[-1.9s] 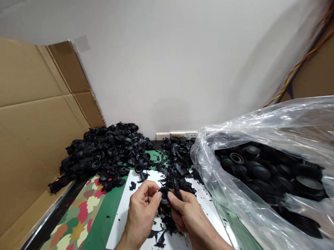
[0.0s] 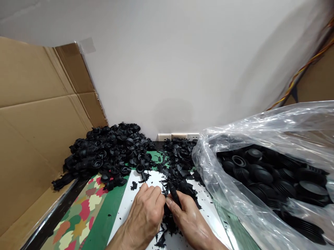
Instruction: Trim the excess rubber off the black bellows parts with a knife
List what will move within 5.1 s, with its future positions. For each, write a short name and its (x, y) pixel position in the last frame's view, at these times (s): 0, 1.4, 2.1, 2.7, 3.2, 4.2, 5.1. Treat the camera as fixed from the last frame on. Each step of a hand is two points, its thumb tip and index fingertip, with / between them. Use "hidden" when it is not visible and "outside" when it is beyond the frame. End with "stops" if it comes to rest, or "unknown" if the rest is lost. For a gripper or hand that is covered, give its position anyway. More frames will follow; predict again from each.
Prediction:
black rubber bellows: (166, 201) (165, 197) (166, 193) stops
black-handled trimming knife: (174, 194) (177, 185) (178, 186) (178, 188) (177, 189) (177, 187) (178, 186)
left hand: (159, 198)/(164, 210) (161, 190)/(158, 190) (160, 191)/(159, 194) (160, 191)/(165, 195) (159, 192)/(164, 198) (148, 181)/(146, 193) (160, 189)/(160, 192)
right hand: (162, 194)/(166, 204) (165, 187)/(170, 199) (167, 187)/(170, 199) (167, 190)/(170, 199) (166, 192)/(166, 197) (164, 192)/(174, 203) (166, 188)/(173, 199)

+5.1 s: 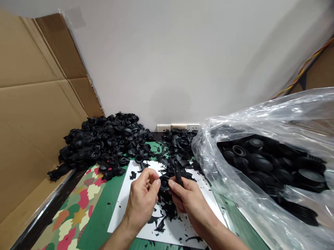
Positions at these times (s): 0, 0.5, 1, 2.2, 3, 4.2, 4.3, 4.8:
black rubber bellows: (164, 183) (167, 187) (167, 189) (165, 183) (163, 185) (160, 189) (160, 189) (164, 184)
black-handled trimming knife: (177, 175) (179, 176) (174, 183) (177, 174) (176, 177) (170, 184) (170, 184) (177, 179)
left hand: (159, 179)/(159, 182) (160, 183)/(166, 185) (160, 188)/(164, 197) (166, 184)/(164, 176) (162, 184)/(160, 172) (162, 188)/(162, 183) (161, 189)/(163, 182) (165, 184)/(165, 177)
right hand: (165, 177)/(172, 188) (167, 179)/(174, 189) (167, 185)/(169, 195) (165, 176)/(172, 191) (163, 180)/(169, 190) (166, 185)/(164, 193) (166, 185)/(165, 193) (168, 179)/(168, 188)

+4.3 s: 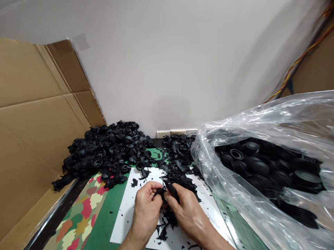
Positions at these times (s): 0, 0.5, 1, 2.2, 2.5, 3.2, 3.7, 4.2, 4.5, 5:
black rubber bellows: (161, 195) (165, 190) (164, 189) (164, 191) (164, 191) (163, 190) (164, 190) (166, 193) (165, 195) (167, 199)
black-handled trimming knife: (171, 190) (178, 185) (177, 187) (190, 180) (187, 186) (195, 188) (191, 170) (177, 184) (175, 186) (174, 184)
left hand: (163, 196)/(164, 188) (166, 190)/(166, 183) (164, 188)/(164, 187) (165, 188)/(165, 188) (165, 189)/(165, 188) (165, 189)/(164, 189) (163, 187)/(161, 191) (164, 189)/(163, 192) (164, 188)/(164, 192) (167, 192)/(165, 194)
right hand: (167, 191)/(167, 200) (169, 185)/(170, 194) (167, 185)/(170, 195) (174, 185)/(175, 184) (172, 187)/(172, 188) (177, 188)/(177, 188) (182, 174)/(179, 176) (171, 191)/(167, 188) (170, 194)/(166, 191) (169, 198)/(165, 196)

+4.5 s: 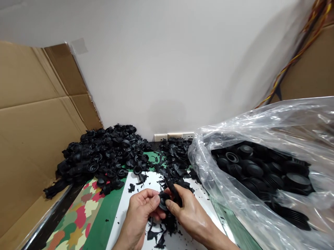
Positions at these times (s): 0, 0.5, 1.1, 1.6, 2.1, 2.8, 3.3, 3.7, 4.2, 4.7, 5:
black rubber bellows: (163, 201) (165, 205) (163, 204) (164, 204) (161, 199) (162, 199) (165, 198) (166, 201) (166, 203) (166, 194) (166, 194)
black-handled trimming knife: (173, 191) (172, 189) (173, 187) (173, 187) (174, 184) (172, 185) (175, 185) (174, 189) (174, 189) (176, 184) (176, 184)
left hand: (162, 194)/(162, 198) (166, 197)/(164, 200) (163, 195)/(162, 199) (164, 196)/(163, 198) (161, 190)/(160, 194) (160, 193)/(156, 194) (156, 197)/(164, 199) (158, 198)/(164, 207) (158, 197)/(162, 206) (147, 191)/(146, 184) (158, 202)/(158, 180)
right hand: (168, 200)/(164, 196) (167, 204)/(163, 202) (164, 203)/(165, 202) (164, 206)/(164, 199) (163, 200)/(163, 197) (161, 194)/(167, 200) (164, 189)/(172, 199) (164, 194)/(168, 199) (166, 193)/(167, 201) (163, 186)/(170, 196) (163, 185)/(170, 196)

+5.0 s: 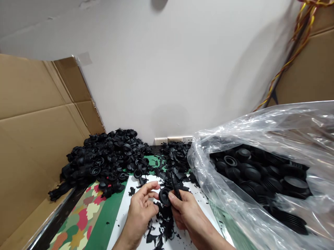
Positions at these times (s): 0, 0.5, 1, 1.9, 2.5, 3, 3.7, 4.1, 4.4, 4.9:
black rubber bellows: (165, 197) (164, 197) (159, 195) (159, 201) (162, 204) (161, 206) (157, 205) (158, 207) (159, 205) (156, 203)
black-handled trimming knife: (175, 187) (175, 187) (177, 188) (173, 191) (174, 188) (174, 188) (169, 204) (168, 206) (189, 179) (172, 194)
left hand: (157, 205)/(158, 183) (167, 205)/(165, 188) (159, 203)/(156, 192) (162, 209)/(163, 193) (163, 214)/(165, 202) (164, 211)/(165, 200) (158, 210)/(163, 209) (159, 213)/(165, 213) (160, 212)/(163, 201) (159, 208)/(163, 199)
right hand: (163, 188)/(169, 199) (163, 190)/(169, 201) (164, 192)/(165, 193) (161, 197)/(162, 205) (162, 193)/(170, 209) (162, 193)/(169, 210) (170, 204)/(168, 213) (179, 197)/(176, 198) (181, 179)/(185, 189) (160, 199)/(166, 209)

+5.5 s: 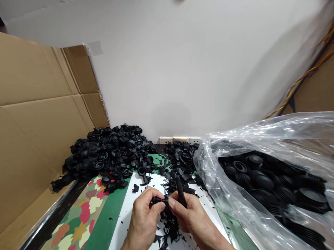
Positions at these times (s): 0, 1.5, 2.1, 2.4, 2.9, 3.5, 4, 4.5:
black-handled trimming knife: (180, 192) (195, 200) (208, 180) (184, 190) (184, 191) (198, 190) (199, 194) (195, 202)
left hand: (161, 202)/(165, 201) (160, 204)/(166, 205) (165, 208)/(169, 202) (165, 204)/(169, 200) (164, 204)/(167, 201) (161, 201)/(166, 201) (161, 202)/(166, 202) (159, 203)/(165, 204)
right hand: (164, 196)/(174, 210) (174, 202)/(172, 201) (191, 177)/(190, 181) (169, 198)/(173, 206) (170, 203)/(172, 209) (174, 198)/(173, 197) (174, 200)/(174, 199) (171, 204)/(171, 205)

